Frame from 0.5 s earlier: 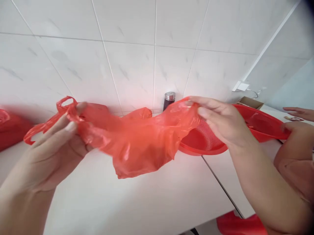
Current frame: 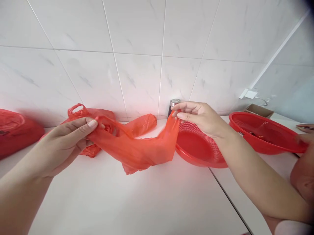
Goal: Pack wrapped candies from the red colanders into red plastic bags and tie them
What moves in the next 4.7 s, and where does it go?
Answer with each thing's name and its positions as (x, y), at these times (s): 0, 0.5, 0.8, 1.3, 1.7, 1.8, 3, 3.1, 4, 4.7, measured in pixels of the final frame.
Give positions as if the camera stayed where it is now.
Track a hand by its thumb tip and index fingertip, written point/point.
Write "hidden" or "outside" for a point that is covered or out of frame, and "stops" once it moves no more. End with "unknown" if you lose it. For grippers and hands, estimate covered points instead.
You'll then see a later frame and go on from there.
red plastic bag: (142, 150) (135, 145) (138, 164) (122, 157) (140, 160) (141, 162) (137, 168) (138, 167) (139, 159) (140, 158)
right hand: (181, 111)/(175, 106) (154, 98)/(150, 98) (114, 117)/(110, 114) (141, 148)/(140, 147) (140, 136)/(133, 135) (139, 141)/(133, 138) (140, 149)/(137, 151) (142, 146)/(140, 150) (143, 141)/(142, 142) (147, 140)/(144, 137)

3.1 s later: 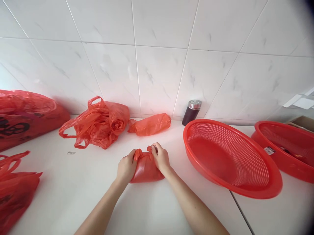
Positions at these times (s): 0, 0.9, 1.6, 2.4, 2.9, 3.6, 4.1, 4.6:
red plastic bag: (146, 168) (147, 158) (148, 158) (146, 164) (147, 163) (153, 170) (87, 205) (28, 192)
left hand: (136, 156)/(139, 158) (140, 149)/(137, 146) (138, 150)/(135, 147) (130, 162)/(129, 174) (113, 160)/(114, 159) (151, 170)/(151, 166) (90, 175)/(92, 173) (55, 190)/(53, 182)
right hand: (152, 147)/(149, 150) (153, 141)/(152, 141) (158, 140)/(156, 136) (160, 135)/(158, 133) (156, 133)/(155, 135) (151, 136)/(146, 137) (150, 138)/(149, 137) (144, 138)/(143, 134)

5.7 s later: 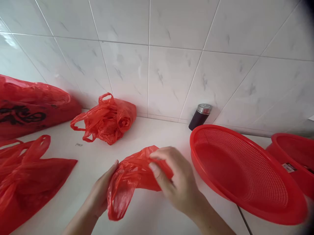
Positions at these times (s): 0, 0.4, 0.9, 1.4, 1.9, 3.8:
red plastic bag: (137, 174) (138, 173) (145, 169) (144, 172) (148, 167) (184, 195)
red plastic colander: (295, 159) (295, 159) (295, 159) (295, 159) (295, 159) outside
left hand: (121, 162)/(124, 171) (116, 163)/(119, 164) (135, 166)/(135, 166) (123, 173)/(131, 166) (121, 160)/(127, 142) (179, 173)/(179, 158)
right hand: (153, 165)/(148, 158) (159, 169)/(159, 162) (157, 178)/(159, 164) (161, 177)/(160, 157) (164, 193)/(155, 170) outside

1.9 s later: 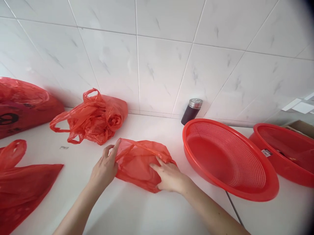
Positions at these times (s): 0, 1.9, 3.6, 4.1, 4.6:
red plastic bag: (142, 164) (177, 188) hidden hidden (162, 194)
red plastic colander: (287, 150) outside (270, 150) stops
handful of wrapped candies: hidden (293, 145) (293, 145) (197, 138) (198, 139)
left hand: (114, 161)/(118, 142) (173, 168)/(172, 154) unknown
right hand: (159, 188)/(149, 167) (304, 162)/(313, 161) (200, 155)/(203, 134) (195, 141)/(196, 138) (195, 140)/(194, 136)

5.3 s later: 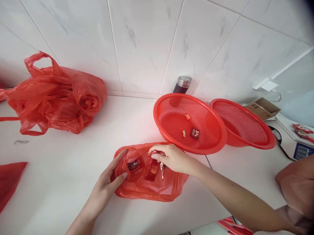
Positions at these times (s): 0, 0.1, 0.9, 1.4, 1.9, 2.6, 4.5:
red plastic bag: (150, 173) (149, 173) (145, 173) (146, 172) (146, 174) (147, 176) (138, 204)
small bunch of wrapped candies: (193, 132) (193, 132) (193, 132) (193, 138) (199, 135) (146, 182) (146, 182)
left hand: (128, 168)/(125, 150) (128, 168)/(125, 150) (123, 172)/(120, 152) (122, 170)/(120, 152) unknown
right hand: (153, 155)/(149, 156) (152, 155)/(147, 153) (182, 137)/(181, 131) (187, 127)/(183, 125) (195, 137)/(193, 134) (162, 174)/(153, 170) (154, 228)/(148, 232)

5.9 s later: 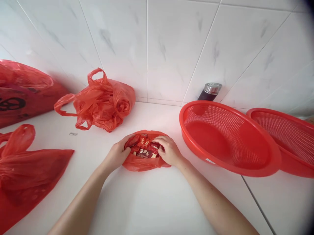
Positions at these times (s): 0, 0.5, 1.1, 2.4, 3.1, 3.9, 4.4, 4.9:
red plastic bag: (146, 151) (144, 148) (143, 153) (140, 154) (141, 154) (141, 155) (147, 156) (147, 156)
handful of wrapped candies: (147, 145) (150, 146) (150, 153) (143, 148) (151, 153) (150, 156) (153, 155) (151, 157)
small bunch of wrapped candies: (144, 153) (144, 153) (138, 159) (137, 160) (137, 159) (137, 159) (141, 163) (140, 162)
left hand: (126, 148)/(135, 135) (143, 154)/(146, 150) (142, 163)/(144, 155) (136, 163)/(139, 151) (137, 155)/(138, 152) (134, 155)/(134, 139) (137, 157)/(140, 141) (132, 153)/(135, 143)
right hand: (161, 148)/(152, 142) (158, 142)/(156, 139) (163, 144)/(157, 144) (151, 146)/(148, 145) (152, 146)/(150, 149) (156, 144)/(146, 145) (152, 140)/(149, 137) (147, 147)/(142, 145)

